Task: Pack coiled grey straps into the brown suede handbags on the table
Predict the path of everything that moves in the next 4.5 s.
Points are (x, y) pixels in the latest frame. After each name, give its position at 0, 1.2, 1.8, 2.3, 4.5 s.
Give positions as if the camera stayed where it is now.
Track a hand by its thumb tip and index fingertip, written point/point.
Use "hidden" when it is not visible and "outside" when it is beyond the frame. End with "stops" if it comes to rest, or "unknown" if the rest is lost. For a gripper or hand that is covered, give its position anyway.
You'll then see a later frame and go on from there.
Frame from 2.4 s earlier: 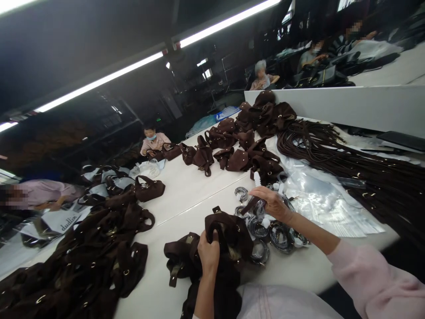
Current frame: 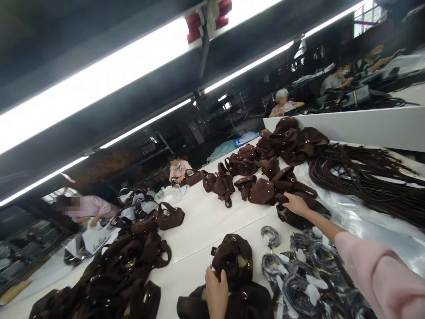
brown suede handbag: (232, 261) (224, 219) stops
brown suede handbag: (300, 209) outside outside outside (278, 306)
coiled grey strap in plastic: hidden (324, 265) (322, 262) (286, 278) hidden
left hand: (220, 270)/(215, 267) (272, 311)/(273, 302) (269, 305)/(269, 297) (279, 315)/(281, 287) (238, 240)/(237, 232)
right hand: (286, 204)/(284, 200) (320, 277)/(323, 270) (316, 261)/(319, 263) (295, 296)/(289, 294) (268, 309)/(254, 304)

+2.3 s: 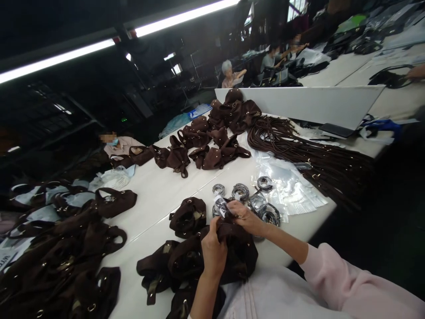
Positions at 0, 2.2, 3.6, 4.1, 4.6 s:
brown suede handbag: (231, 251) (219, 230) (184, 216) stops
brown suede handbag: (211, 158) (211, 158) (209, 178) (212, 212) (214, 226)
left hand: (219, 234)/(220, 217) (187, 196)/(186, 190) (195, 181)/(184, 180) (193, 226)/(195, 220) (208, 231)/(208, 225)
right hand: (228, 218)/(225, 219) (210, 233)/(200, 235) unknown

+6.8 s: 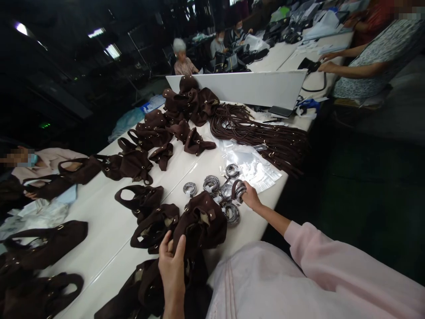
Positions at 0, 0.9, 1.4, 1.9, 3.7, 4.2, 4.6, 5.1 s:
coiled grey strap with white tag: (239, 191) (224, 234) (224, 250) (217, 262) hidden hidden (210, 262) (215, 268)
left hand: (184, 235)/(170, 231) (228, 239)/(220, 226) (228, 250)/(221, 237) (219, 260)/(214, 239) unknown
right hand: (241, 191)/(238, 187) (222, 237)/(221, 209) (223, 242)/(218, 236) (222, 243)/(213, 245) unknown

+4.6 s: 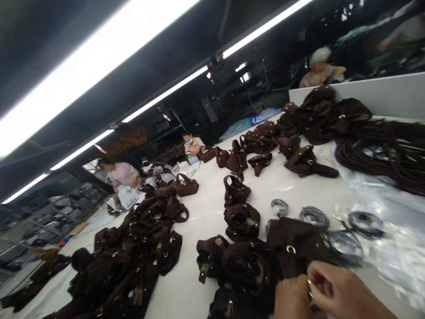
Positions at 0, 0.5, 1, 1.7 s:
coiled grey strap with white tag: (310, 295) (311, 308) (312, 310) (288, 269)
right hand: (310, 279)/(311, 284) (297, 285)/(298, 283) (276, 279)/(281, 276) (295, 267)/(280, 242)

